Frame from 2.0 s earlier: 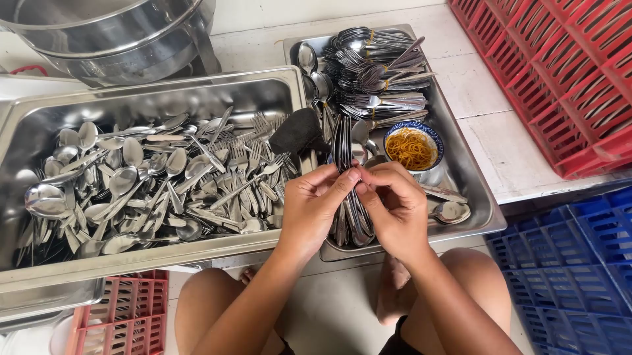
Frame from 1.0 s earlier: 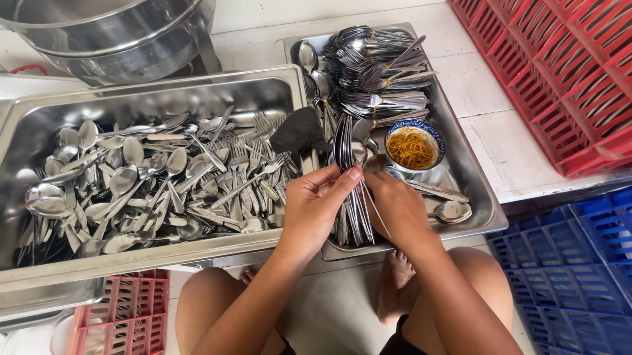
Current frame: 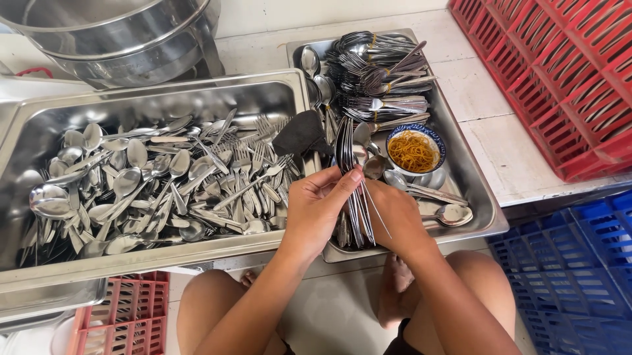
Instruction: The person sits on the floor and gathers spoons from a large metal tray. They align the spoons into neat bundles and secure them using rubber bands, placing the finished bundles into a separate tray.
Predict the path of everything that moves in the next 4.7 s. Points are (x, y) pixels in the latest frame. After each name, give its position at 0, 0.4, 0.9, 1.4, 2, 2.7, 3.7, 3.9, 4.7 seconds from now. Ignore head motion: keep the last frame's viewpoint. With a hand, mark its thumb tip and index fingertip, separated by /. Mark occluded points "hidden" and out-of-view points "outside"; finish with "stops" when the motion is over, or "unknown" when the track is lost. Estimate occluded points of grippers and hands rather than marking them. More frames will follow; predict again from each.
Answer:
left hand: (360, 174)/(357, 165) (354, 176)/(352, 168) (355, 172)/(352, 164) (355, 174)/(356, 174) (356, 175)/(353, 164) (356, 169)/(355, 174) (361, 160)/(353, 184) (355, 167)/(345, 192) (352, 167)/(342, 189)
right hand: (362, 206)/(363, 203) (360, 191)/(365, 188) (375, 177)/(372, 162) (369, 185)/(362, 159) (360, 190)/(360, 158) (366, 202)/(365, 200) (373, 178)/(374, 167) (365, 178)/(364, 168) (371, 176)/(362, 165)

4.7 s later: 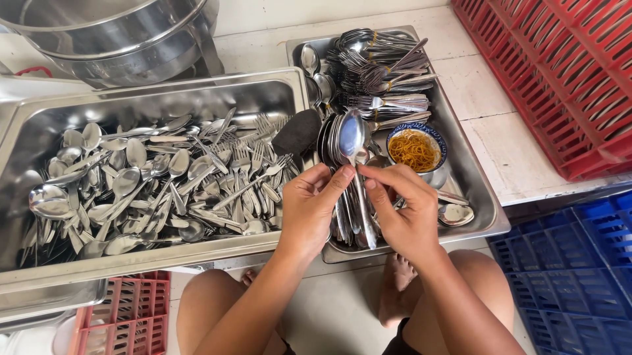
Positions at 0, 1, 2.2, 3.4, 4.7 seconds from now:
bundle of steel spoons: (347, 171) (343, 174) (337, 171) (341, 172) (356, 186)
left hand: (350, 168)/(340, 190) (350, 173)/(346, 181) (345, 171)/(339, 164) (343, 174)/(342, 173) (356, 187)/(364, 188)
right hand: (370, 177)/(360, 166) (366, 182)/(359, 165) (360, 201)/(360, 198) (359, 185)/(357, 179) (379, 181)/(386, 169)

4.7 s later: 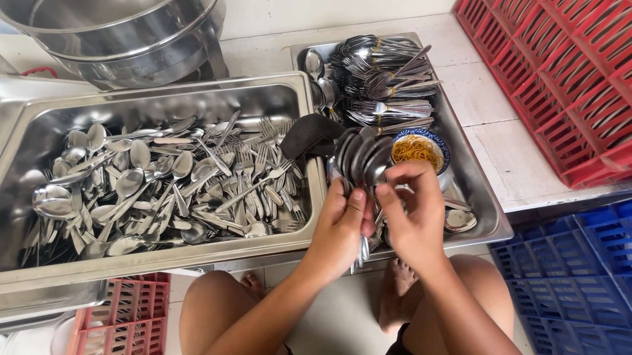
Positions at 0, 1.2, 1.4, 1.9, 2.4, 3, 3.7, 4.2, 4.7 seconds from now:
bundle of steel spoons: (360, 189) (399, 202) (399, 199) (393, 189) (384, 177) (381, 175) (379, 186) (395, 194) (362, 177)
yellow rubber band: hidden hidden hidden hidden hidden (412, 147) (424, 149) (396, 196) (360, 183)
left hand: (360, 190)/(368, 192) (402, 218)/(409, 240) (400, 219)/(405, 233) (397, 206)/(396, 223) (392, 188)/(391, 205) (389, 187)/(387, 205) (385, 197)/(387, 217) (394, 213)/(379, 236) (365, 187)/(363, 206)
right hand: (384, 185)/(391, 173) (404, 168)/(401, 174) (400, 160)/(402, 159) (414, 155)/(399, 142) (430, 158)/(426, 152) (413, 154)/(412, 152) (412, 169)/(425, 130) (403, 210)/(393, 153) (379, 189)/(378, 171)

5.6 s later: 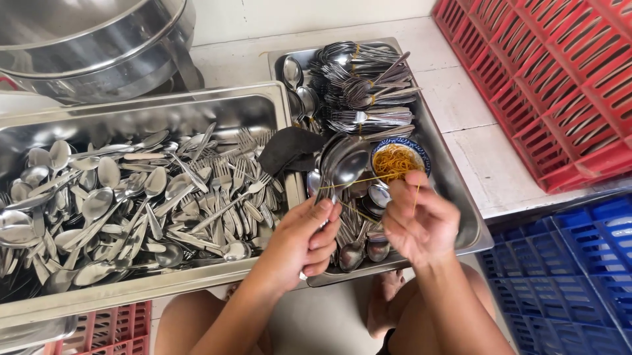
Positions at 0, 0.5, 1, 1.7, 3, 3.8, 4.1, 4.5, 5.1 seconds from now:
bundle of steel spoons: (328, 191) (354, 215) (349, 235) (317, 193) (359, 204) (331, 179) (321, 176) (321, 178) (333, 178)
yellow rubber band: (361, 180) (405, 226) (408, 220) (328, 208) (357, 205) (331, 178) (321, 176) (321, 178) (332, 179)
left hand: (327, 199)/(334, 218) (356, 235)/(358, 230) (337, 256)/(328, 252) (317, 213)/(308, 215) (354, 212)/(370, 229) (331, 182)/(347, 176) (321, 177)/(333, 184) (319, 181)/(340, 186) (339, 203)/(324, 158)
right hand: (414, 194)/(409, 176) (418, 203)/(363, 157) (410, 235)/(370, 198) (353, 256)/(349, 201) (369, 206)/(363, 215) (341, 214)/(339, 216) (333, 217)/(335, 219) (344, 203)/(335, 204) (339, 211)/(338, 192)

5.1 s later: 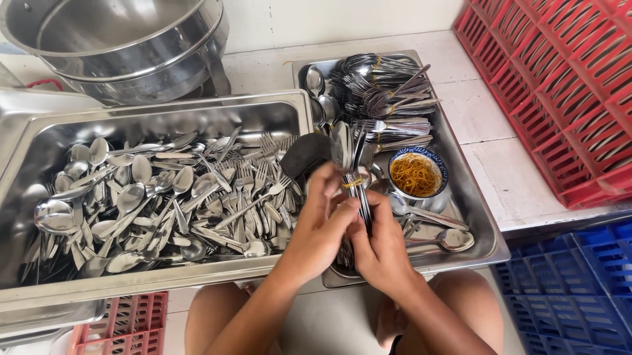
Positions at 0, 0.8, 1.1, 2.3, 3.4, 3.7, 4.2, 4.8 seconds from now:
bundle of steel spoons: (353, 182) (329, 208) (332, 213) (339, 129) stops
yellow rubber band: (353, 183) (335, 213) (336, 219) (336, 123) stops
left hand: (360, 205)/(346, 163) (342, 186)/(336, 175) (344, 186)/(334, 190) (361, 192)/(343, 164) (398, 229)/(375, 191) (386, 220)/(385, 195) (386, 216)/(386, 204) (410, 227)/(406, 203)
right hand: (358, 214)/(357, 196) (335, 240)/(339, 233) (336, 244)/(333, 245) (338, 135)/(344, 119) (384, 200)/(379, 190) (406, 218)/(402, 204) (399, 225)/(403, 210) (398, 205)/(410, 212)

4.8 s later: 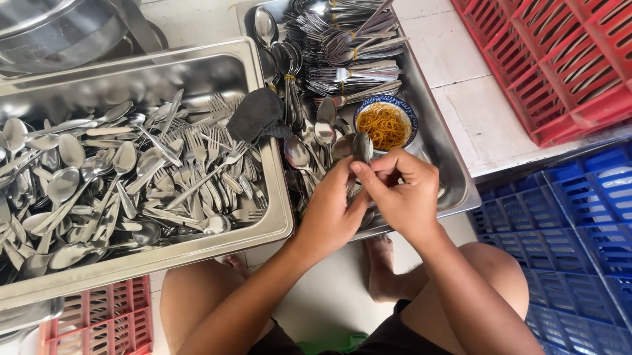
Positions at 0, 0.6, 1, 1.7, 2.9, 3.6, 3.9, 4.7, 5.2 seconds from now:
small bunch of steel spoons: (357, 170) (332, 170) (329, 158) (328, 162) (320, 159) (324, 161) (324, 162) (328, 155) (323, 155)
left hand: (372, 186)/(367, 161) (330, 163)/(346, 159) (341, 159)/(346, 157) (337, 161)/(347, 160) (320, 155)/(332, 148) (326, 154)/(338, 150) (325, 154)/(337, 150) (331, 151)/(336, 139) (334, 152)/(341, 147)
right hand: (358, 164)/(372, 171) (354, 176)/(368, 168) (358, 171)/(344, 167) (358, 181)/(352, 188) (341, 193)/(339, 191) (346, 188)/(347, 182) (350, 185)/(341, 180) (345, 167)/(342, 155) (332, 176)/(332, 168)

